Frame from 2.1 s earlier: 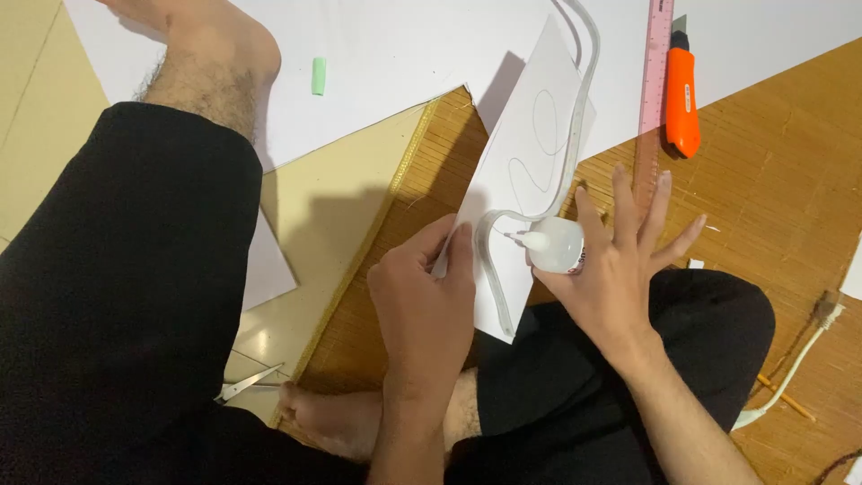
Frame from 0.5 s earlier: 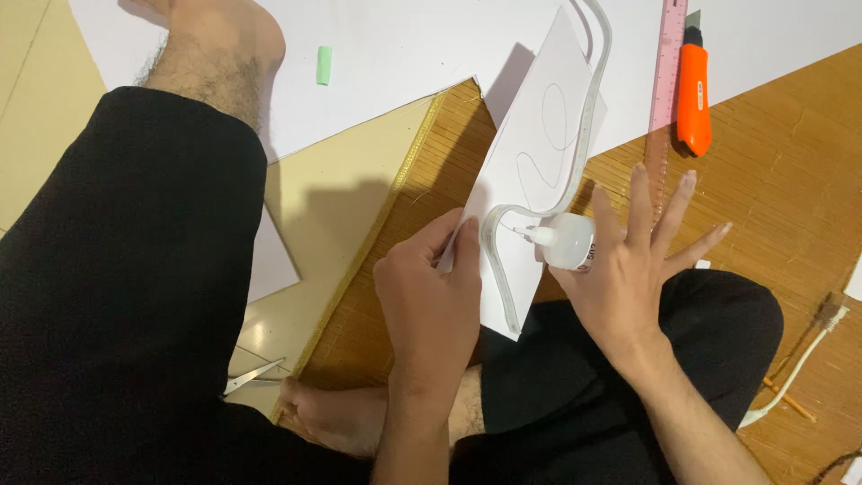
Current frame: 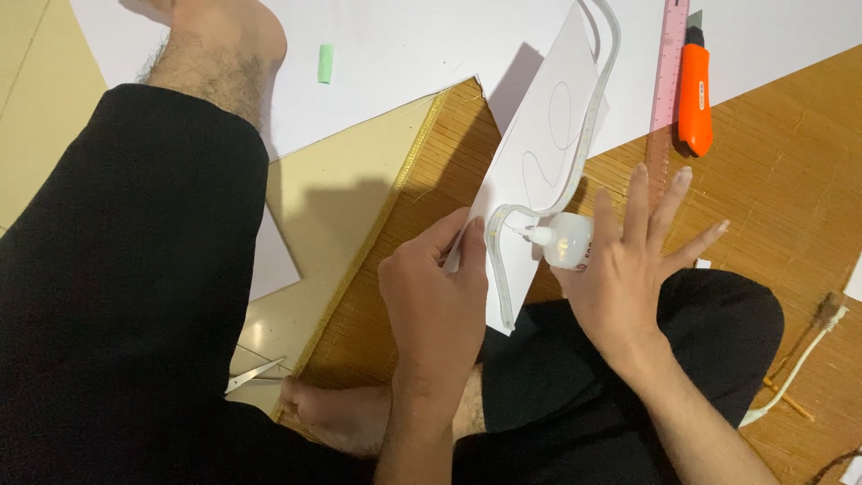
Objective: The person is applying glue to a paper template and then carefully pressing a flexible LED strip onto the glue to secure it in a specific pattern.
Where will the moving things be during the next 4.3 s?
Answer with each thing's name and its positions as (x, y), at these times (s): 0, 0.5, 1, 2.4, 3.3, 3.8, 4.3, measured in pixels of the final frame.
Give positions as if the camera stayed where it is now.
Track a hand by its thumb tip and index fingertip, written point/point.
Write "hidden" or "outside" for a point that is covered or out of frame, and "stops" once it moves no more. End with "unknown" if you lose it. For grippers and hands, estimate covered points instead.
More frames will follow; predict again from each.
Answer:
white paper template with pencil pattern: (533, 164) (537, 160) (537, 158) (527, 159) (528, 160) (515, 156) (525, 155)
left hand: (476, 229)/(466, 213) (478, 231)/(471, 212) (482, 232)/(479, 215) (479, 234)/(486, 235) (476, 234)/(474, 215) (444, 225)/(433, 212) (455, 226)/(447, 212)
right hand: (549, 246)/(598, 194) (571, 251)/(598, 225) (582, 244)/(603, 235) (616, 250)/(617, 240) (574, 252)/(607, 243) (571, 277)/(601, 211) (547, 250)/(594, 222)

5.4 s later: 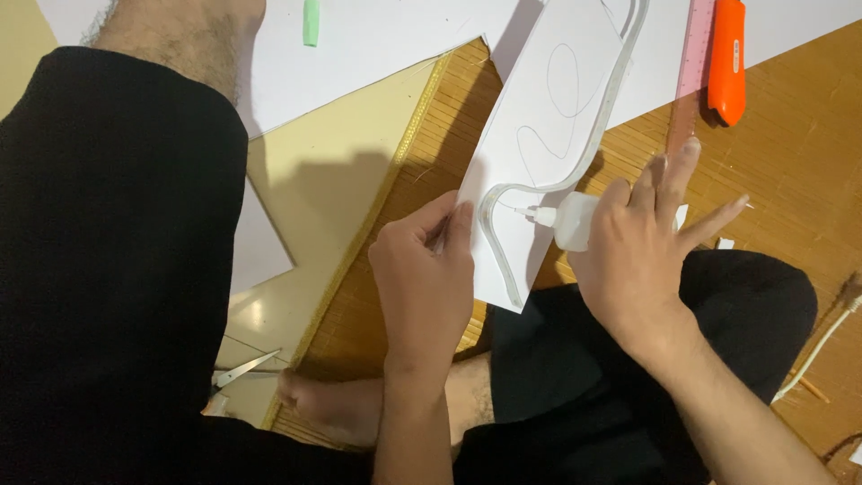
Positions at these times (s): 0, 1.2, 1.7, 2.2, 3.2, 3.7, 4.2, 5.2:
white glue bottle: (574, 221) (589, 217) (795, 202) (776, 240) (758, 225) stops
white paper template with pencil pattern: (541, 132) (499, 131) (524, 126) stops
flexible LED strip: (575, 178) (539, 176) (558, 171) (558, 171) (555, 177) (552, 174) (547, 195) (525, 222)
left hand: (466, 214)/(457, 198) (406, 202)/(395, 192) (427, 148)/(421, 138) (609, 66)/(601, 32) (426, 210)/(390, 187) (509, 292)/(411, 220) (513, 293)/(410, 219) (515, 288)/(413, 213)
right hand: (604, 234)/(620, 216) (576, 258)/(603, 195) (787, 202)/(795, 185) (783, 227)/(778, 245) (568, 187)/(563, 155) (564, 176)/(562, 154) (563, 211)/(557, 180) (553, 239)/(534, 210)

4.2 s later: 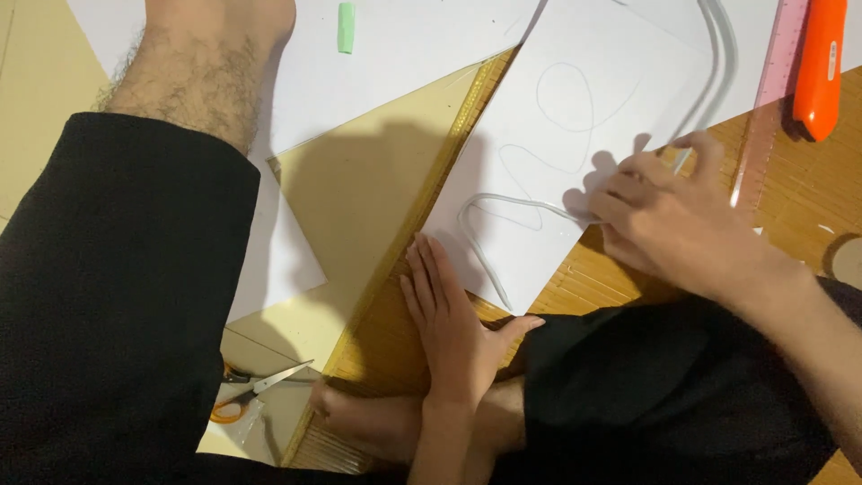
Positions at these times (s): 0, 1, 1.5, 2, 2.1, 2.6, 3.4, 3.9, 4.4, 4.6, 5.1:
flexible LED strip: (582, 220) (555, 251) (556, 249) (561, 241) (563, 241) (564, 230) stops
left hand: (543, 321)/(434, 245) (544, 317)/(436, 240) (482, 263)/(442, 209) (471, 207)/(496, 195) (470, 206)/(495, 196) (463, 201)/(495, 201) (476, 210)/(498, 203) (486, 211)/(498, 203) (489, 201)/(494, 203) stops
right hand: (601, 235)/(595, 202) (588, 267)/(567, 236) (561, 257)/(555, 225) (556, 253)/(545, 217) (555, 252)/(545, 217) (559, 239)/(550, 230) stops

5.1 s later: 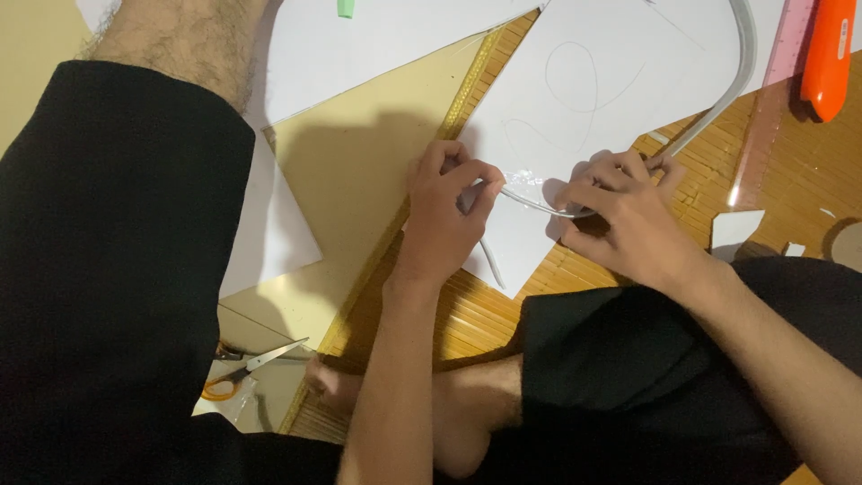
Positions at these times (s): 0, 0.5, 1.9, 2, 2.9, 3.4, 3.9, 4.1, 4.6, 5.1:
flexible LED strip: (568, 214) (561, 212) (535, 207) stops
left hand: (497, 182)/(498, 185) (494, 187)/(497, 186) (501, 185)/(491, 179) (499, 188)/(492, 182) (495, 187)/(491, 182) (485, 172)/(488, 162) (512, 185)/(492, 182) stops
right hand: (559, 226)/(559, 211) (554, 223)/(565, 203) (542, 221)/(547, 209) stops

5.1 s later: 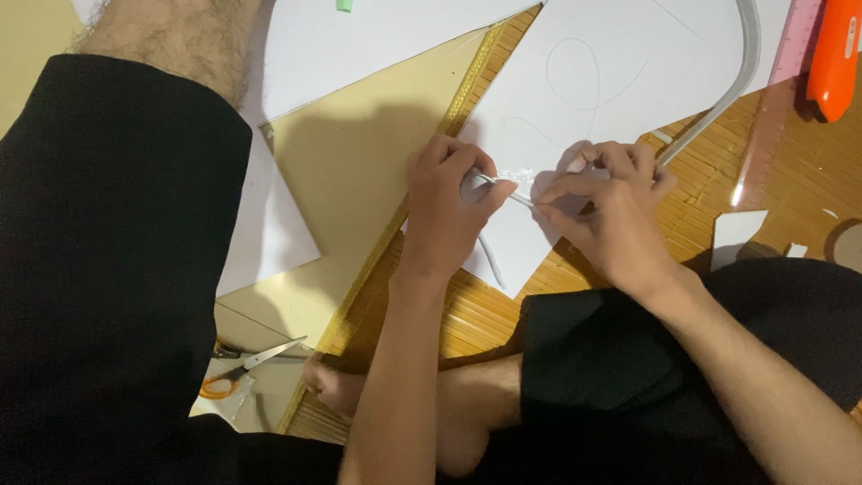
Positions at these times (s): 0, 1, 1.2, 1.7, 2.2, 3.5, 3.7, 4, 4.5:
flexible LED strip: (533, 203) (533, 205) (535, 204) (534, 203) (544, 207) (565, 218) (564, 217) (543, 208) (538, 208)
right hand: (541, 217)/(544, 205) (540, 213)/(540, 201) (540, 210)/(543, 200) (544, 208)/(544, 201) (550, 213)/(557, 187) (600, 177)/(577, 165) (580, 194)/(579, 168) (549, 222)/(551, 206) (549, 221)/(546, 208)

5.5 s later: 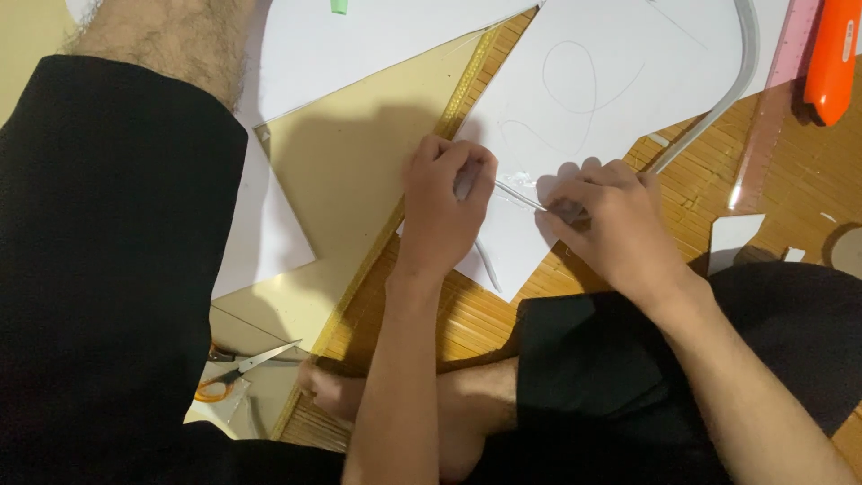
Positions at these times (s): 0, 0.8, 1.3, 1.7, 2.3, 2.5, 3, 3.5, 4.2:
flexible LED strip: (543, 209) (541, 214) (540, 213) (544, 209) (540, 212) (532, 206) (533, 209) (533, 209) (565, 189)
left hand: (491, 167)/(492, 169) (497, 172)/(491, 175) (514, 185)/(492, 180) (511, 195)/(489, 186) (508, 193)/(489, 185) (509, 193)/(490, 185) (510, 195)/(491, 187) (511, 183)/(493, 180) (479, 159)/(486, 160)
right hand: (552, 223)/(552, 213) (548, 226)/(548, 217) (548, 229)/(545, 218) (550, 220)/(552, 213) (539, 222)/(547, 214) (542, 215)/(545, 210) (547, 218)/(544, 210) (544, 218)/(546, 213) (601, 195)/(607, 176)

